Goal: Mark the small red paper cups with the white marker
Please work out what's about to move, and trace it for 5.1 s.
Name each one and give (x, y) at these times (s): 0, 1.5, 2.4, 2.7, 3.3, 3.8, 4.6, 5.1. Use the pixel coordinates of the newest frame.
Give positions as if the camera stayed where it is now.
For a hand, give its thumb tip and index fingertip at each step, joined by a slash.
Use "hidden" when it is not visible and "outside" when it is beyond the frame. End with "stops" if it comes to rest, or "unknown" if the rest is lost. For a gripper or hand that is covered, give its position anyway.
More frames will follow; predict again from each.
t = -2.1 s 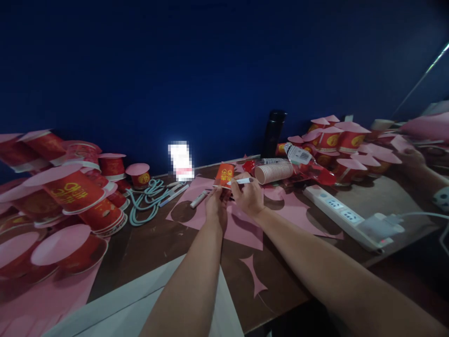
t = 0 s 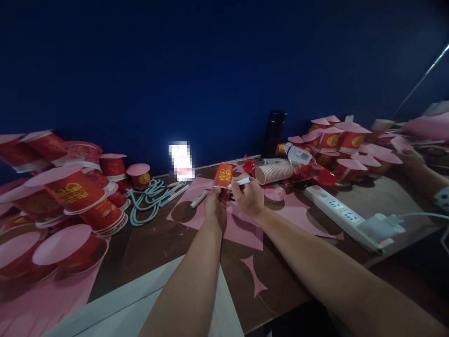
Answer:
small red paper cup: (224, 175) (222, 175) (233, 174) (230, 173) (220, 172) stops
left hand: (219, 186)/(219, 187) (217, 188)/(217, 187) (234, 186)/(232, 185) (231, 185)/(229, 185) (223, 183)/(222, 184) stops

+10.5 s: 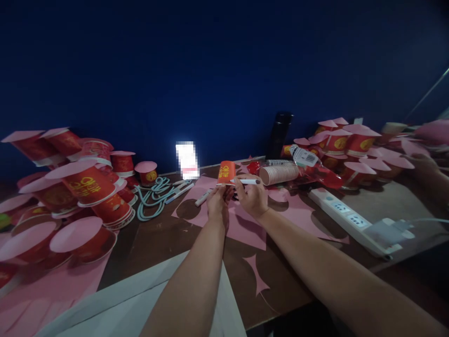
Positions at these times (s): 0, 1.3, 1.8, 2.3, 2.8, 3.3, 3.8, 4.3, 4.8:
left hand: (225, 183)/(225, 185) (225, 184)/(225, 185) (224, 185)/(224, 185) (225, 184)/(225, 185) (224, 185)/(224, 185) (224, 185)/(224, 185) (228, 183)/(227, 185) (231, 184)/(232, 186) (233, 185)/(234, 186)

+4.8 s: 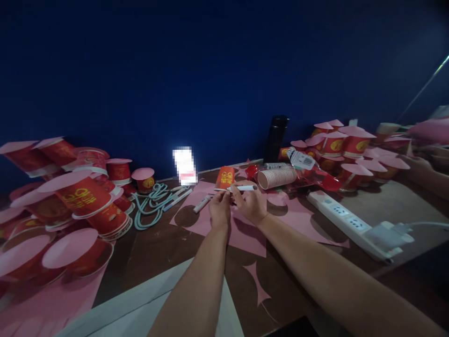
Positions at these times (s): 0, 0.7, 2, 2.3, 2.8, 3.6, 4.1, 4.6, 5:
left hand: (231, 191)/(233, 192) (232, 193)/(234, 195) (232, 192)/(234, 195) (221, 191)/(221, 191) stops

